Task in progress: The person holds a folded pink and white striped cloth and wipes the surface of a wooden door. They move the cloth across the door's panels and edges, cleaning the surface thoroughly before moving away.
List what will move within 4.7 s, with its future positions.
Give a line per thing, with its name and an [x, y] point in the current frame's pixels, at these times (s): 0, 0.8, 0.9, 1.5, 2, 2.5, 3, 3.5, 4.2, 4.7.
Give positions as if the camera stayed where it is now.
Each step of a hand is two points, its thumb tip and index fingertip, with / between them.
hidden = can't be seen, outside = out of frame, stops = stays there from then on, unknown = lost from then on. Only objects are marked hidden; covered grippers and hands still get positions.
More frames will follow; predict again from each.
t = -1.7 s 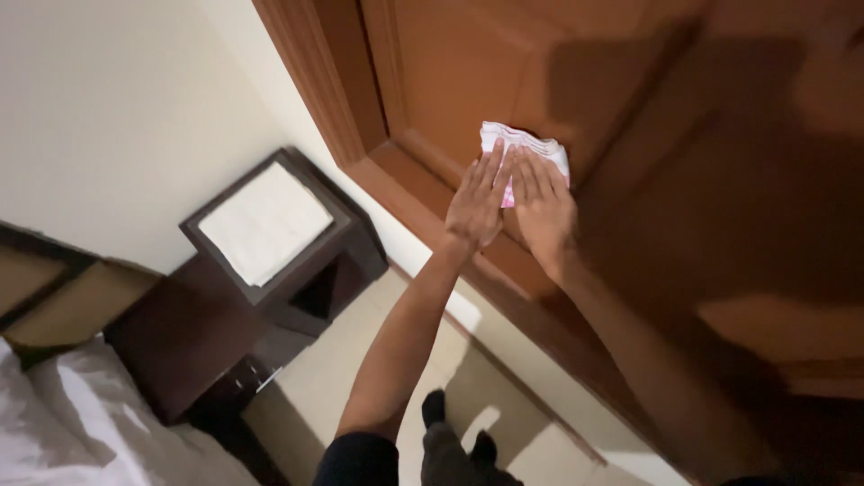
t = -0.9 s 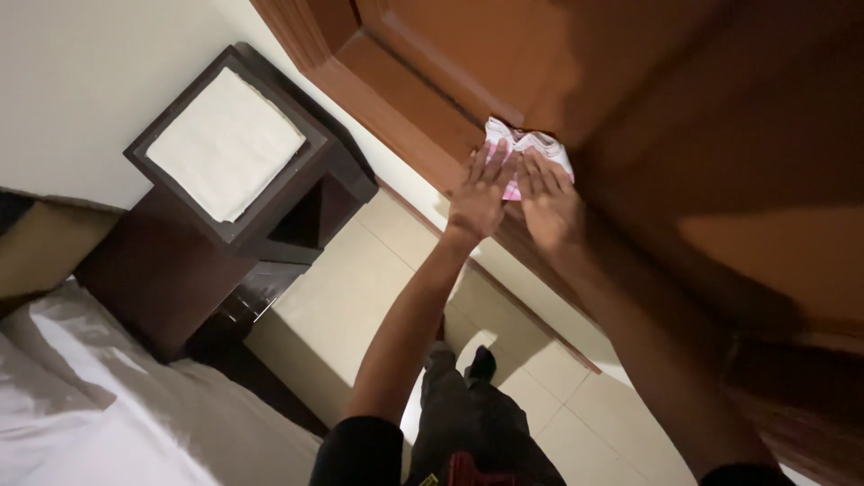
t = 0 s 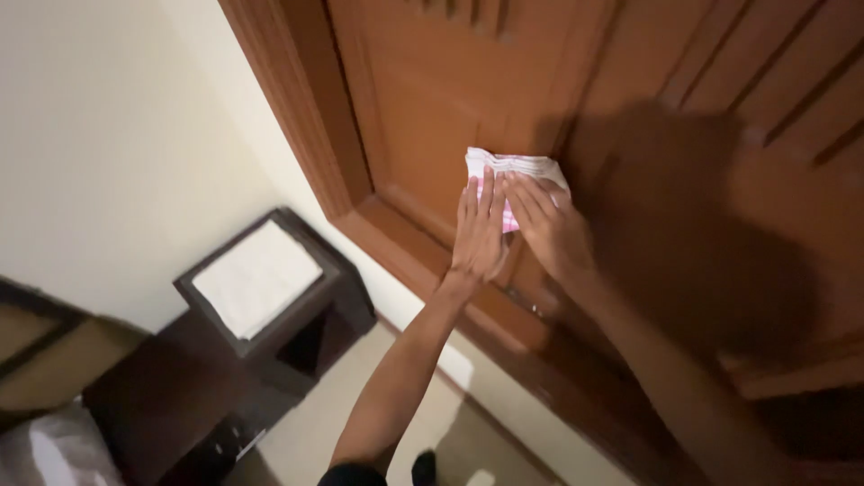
pink and white striped cloth: [514, 189] [517, 8] outside outside outside outside outside [502, 36] [510, 173] [499, 249]
left hand: [499, 230]/[498, 178] [485, 80]/outside [482, 58]/outside outside outside outside outside [480, 98]/[493, 23] [501, 217]/[503, 166] [487, 288]/[494, 242]
right hand: [523, 215]/[509, 180] [527, 46]/outside [529, 22]/outside outside outside outside outside [526, 83]/[513, 28] [531, 202]/[521, 166] [514, 266]/[506, 243]

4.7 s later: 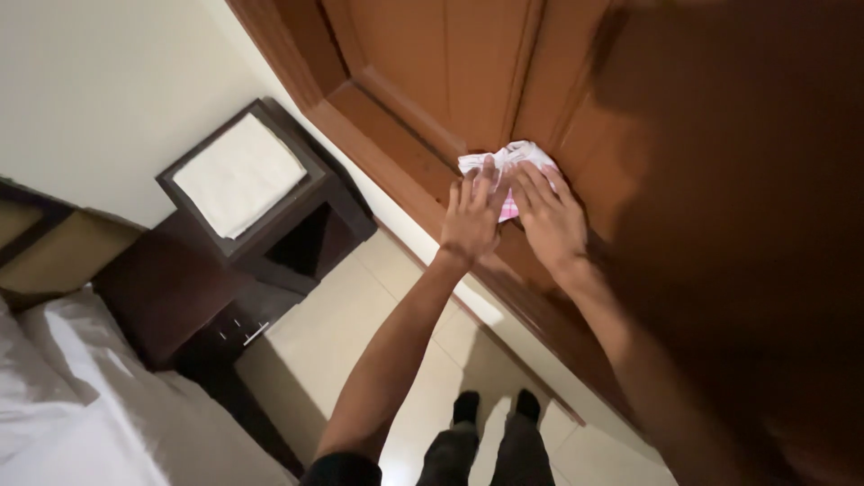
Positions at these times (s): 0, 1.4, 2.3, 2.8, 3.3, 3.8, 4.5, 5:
pink and white striped cloth: [509, 180] outside [632, 18] [737, 109] [803, 144] [813, 162] [705, 45] outside
left hand: [490, 226]/[504, 170] outside [557, 101]/outside [640, 168]/[755, 78] [697, 217]/[837, 125] [689, 209]/[845, 140] [600, 115]/[721, 20] [559, 38]/outside
right hand: [524, 203]/[518, 173] outside [636, 127]/[657, 5] [715, 216]/[755, 119] [765, 249]/[811, 165] [777, 266]/[825, 184] [680, 158]/[709, 55] [630, 77]/outside

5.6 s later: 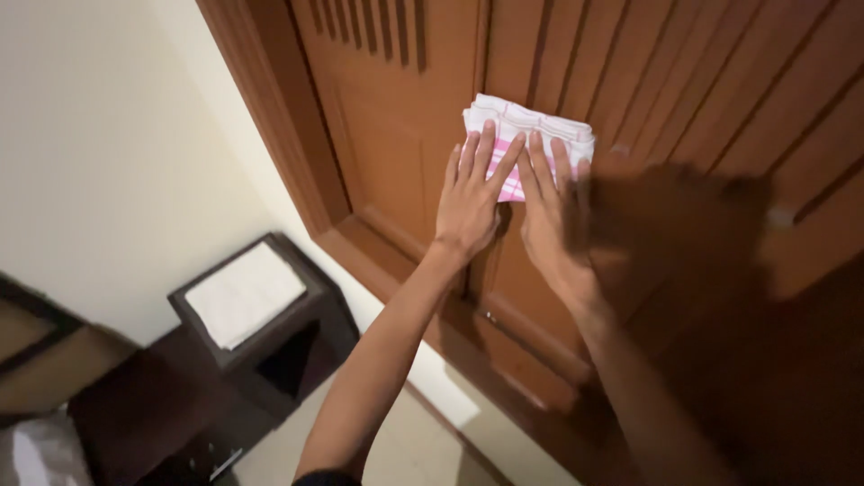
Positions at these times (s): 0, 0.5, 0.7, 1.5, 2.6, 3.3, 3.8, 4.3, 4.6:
pink and white striped cloth: [528, 150] [544, 205] [563, 214] [599, 236] [562, 243] [531, 263] [505, 268] [532, 297] [530, 312]
left hand: [496, 199]/[519, 136] [520, 244]/[541, 193] [526, 247]/[558, 201] [546, 265]/[592, 233] [528, 271]/[562, 232] [508, 294]/[530, 253] [485, 307]/[504, 260] [498, 327]/[535, 288] [502, 340]/[532, 304]
right hand: [540, 203]/[524, 150] [556, 263]/[546, 204] [572, 271]/[565, 215] [590, 283]/[597, 241] [567, 297]/[565, 241] [549, 304]/[532, 264] [512, 298]/[508, 269] [538, 329]/[536, 299] [537, 342]/[534, 313]

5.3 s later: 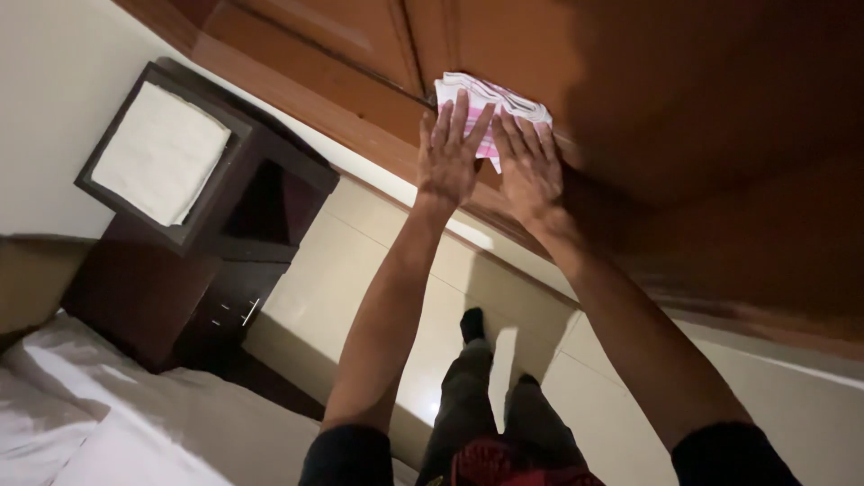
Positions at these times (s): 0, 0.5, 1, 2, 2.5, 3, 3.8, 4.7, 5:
pink and white striped cloth: [493, 120] [514, 149] [499, 158] [433, 137] [445, 147] [425, 149] [318, 112] [258, 99] [237, 89]
left hand: [480, 157]/[490, 101] [492, 184]/[509, 140] [482, 177]/[495, 149] [429, 167]/[423, 122] [443, 179]/[441, 135] [424, 182]/[418, 134] [326, 139]/[307, 92] [272, 121]/[255, 87] [250, 110]/[233, 72]
right hand: [504, 155]/[497, 118] [511, 189]/[515, 150] [507, 206]/[507, 157] [464, 169]/[427, 123] [465, 186]/[450, 137] [436, 206]/[423, 133] [329, 160]/[291, 86] [271, 134]/[225, 72] [249, 122]/[209, 60]

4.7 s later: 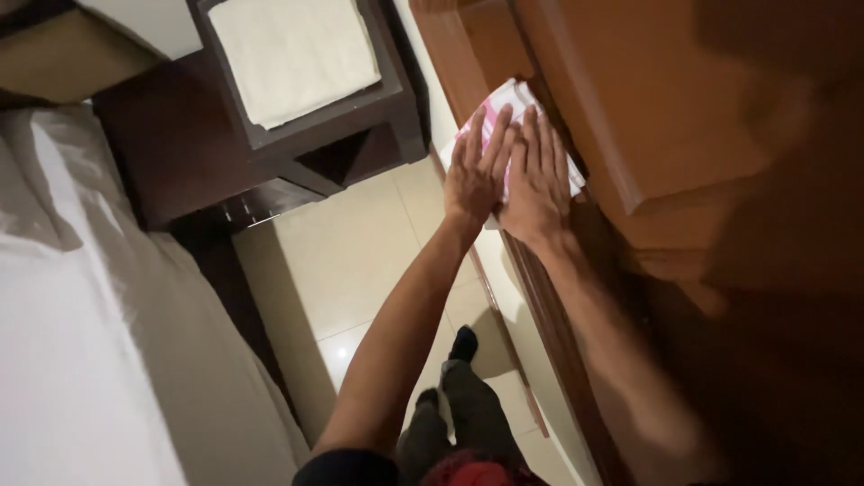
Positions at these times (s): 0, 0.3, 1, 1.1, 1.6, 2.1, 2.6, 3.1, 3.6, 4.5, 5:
pink and white striped cloth: [513, 150] [499, 120] [464, 11] [463, 8] outside hidden hidden hidden hidden hidden hidden
left hand: [497, 166]/[512, 125] [484, 137]/[503, 93] [446, 32]/outside [445, 29]/outside outside unknown
right hand: [500, 197]/[521, 120] [486, 165]/[510, 89] [446, 55]/outside [443, 52]/outside [472, 19]/outside unknown

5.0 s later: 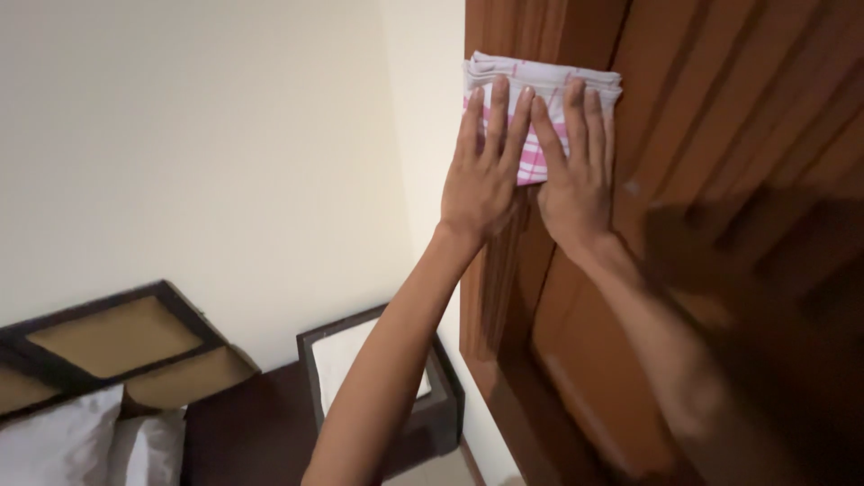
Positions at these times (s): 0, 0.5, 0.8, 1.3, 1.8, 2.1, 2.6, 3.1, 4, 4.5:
pink and white striped cloth: [537, 119] [527, 215] [525, 256] [526, 192] [520, 141] [514, 217] [504, 339] [508, 378] [514, 299] [560, 307]
left hand: [510, 164]/[527, 96] [507, 257]/[514, 205] [511, 292]/[516, 244] [502, 221]/[509, 173] [494, 168]/[505, 118] [493, 241]/[501, 204] [494, 366]/[493, 330] [500, 409]/[499, 368] [479, 321]/[496, 281] [520, 326]/[545, 299]
right hand: [564, 156]/[537, 103] [548, 235]/[527, 207] [540, 273]/[521, 252] [553, 227]/[527, 178] [552, 169]/[524, 125] [541, 245]/[517, 210] [520, 363]/[502, 334] [535, 406]/[506, 373] [529, 317]/[517, 287] [549, 348]/[563, 302]

